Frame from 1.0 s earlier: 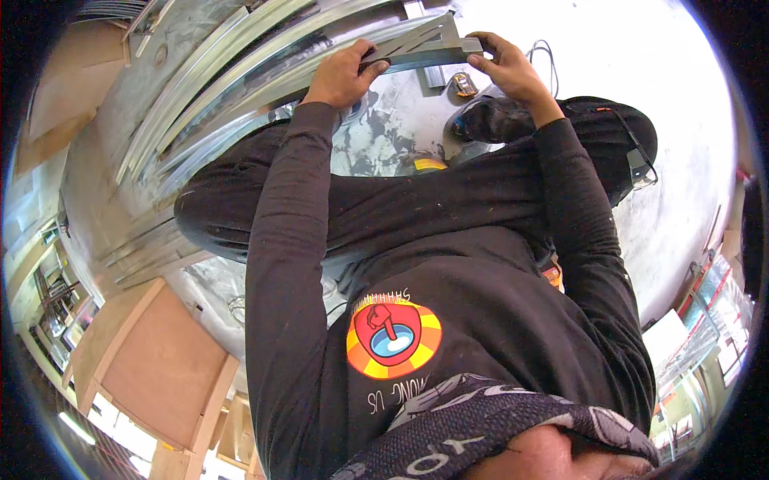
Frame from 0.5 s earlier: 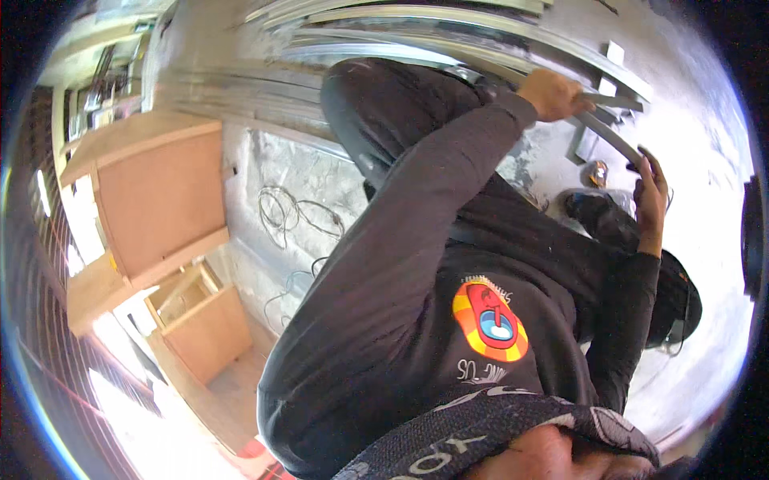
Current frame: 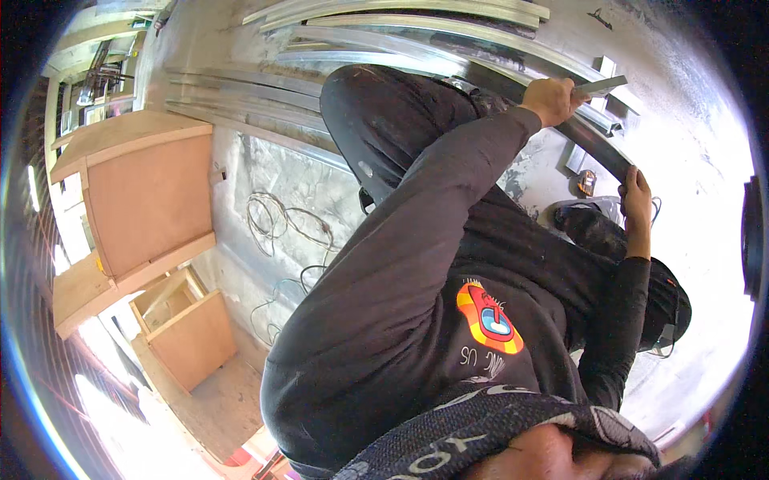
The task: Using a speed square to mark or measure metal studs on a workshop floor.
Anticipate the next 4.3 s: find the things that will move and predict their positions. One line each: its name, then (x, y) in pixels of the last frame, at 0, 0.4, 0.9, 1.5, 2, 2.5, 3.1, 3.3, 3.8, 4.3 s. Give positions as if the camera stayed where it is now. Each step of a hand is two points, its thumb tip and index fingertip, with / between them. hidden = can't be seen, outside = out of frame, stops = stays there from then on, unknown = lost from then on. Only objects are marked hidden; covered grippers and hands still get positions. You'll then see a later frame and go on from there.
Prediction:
triangular metal speed square: (597, 88) (583, 60) (546, 29) (602, 54) (643, 95) (630, 121) (631, 128) (631, 128) (631, 135) hidden
long galvanized metal stud: (499, 82) (515, 66) (513, 50) (521, 44) hidden hidden hidden hidden hidden hidden
long galvanized metal stud: (481, 32) (481, 32) (481, 32) (507, 36) (524, 51) (511, 60) (515, 63) (515, 63) (509, 67) hidden
left hand: (587, 99)/(567, 93) (573, 71)/(556, 74) (538, 44)/(532, 57) (577, 74)/(574, 50) (598, 103)/(618, 90) (591, 131)/(605, 99) (603, 148)/(610, 105) (603, 148)/(610, 103) (601, 153)/(608, 110) unknown
right hand: (632, 164)/(623, 170) (626, 136)/(618, 143) (614, 113)/(613, 126) (645, 102)/(641, 104) (675, 145)/(667, 141) (668, 180)/(658, 178) (665, 182)/(659, 180) (665, 183)/(658, 180) (662, 211)/(667, 203) (662, 204)/(667, 206)

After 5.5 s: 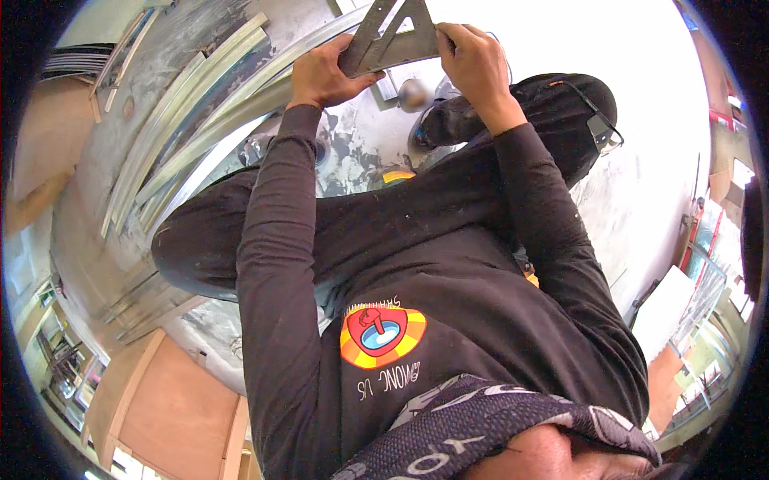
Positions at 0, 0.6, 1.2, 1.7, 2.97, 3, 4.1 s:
triangular metal speed square: (392, 38) (389, 34) (377, 21) (384, 24) (395, 33) (394, 33) (376, 24)
long galvanized metal stud: (274, 96) (271, 98) (256, 90) (257, 93) (263, 108) (263, 109) (257, 95)
left hand: (380, 78)/(358, 43) (377, 75)/(356, 44) (361, 61)/(340, 42) (365, 60)/(333, 56) (376, 69)/(345, 64) (376, 70)/(345, 64) (361, 64)/(329, 51)
right hand: (441, 40)/(443, 35) (470, 54)/(464, 47) (436, 35)/(434, 25) (438, 38)/(437, 25) (446, 37)/(446, 33) (446, 37)/(446, 33) (431, 25)/(424, 48)

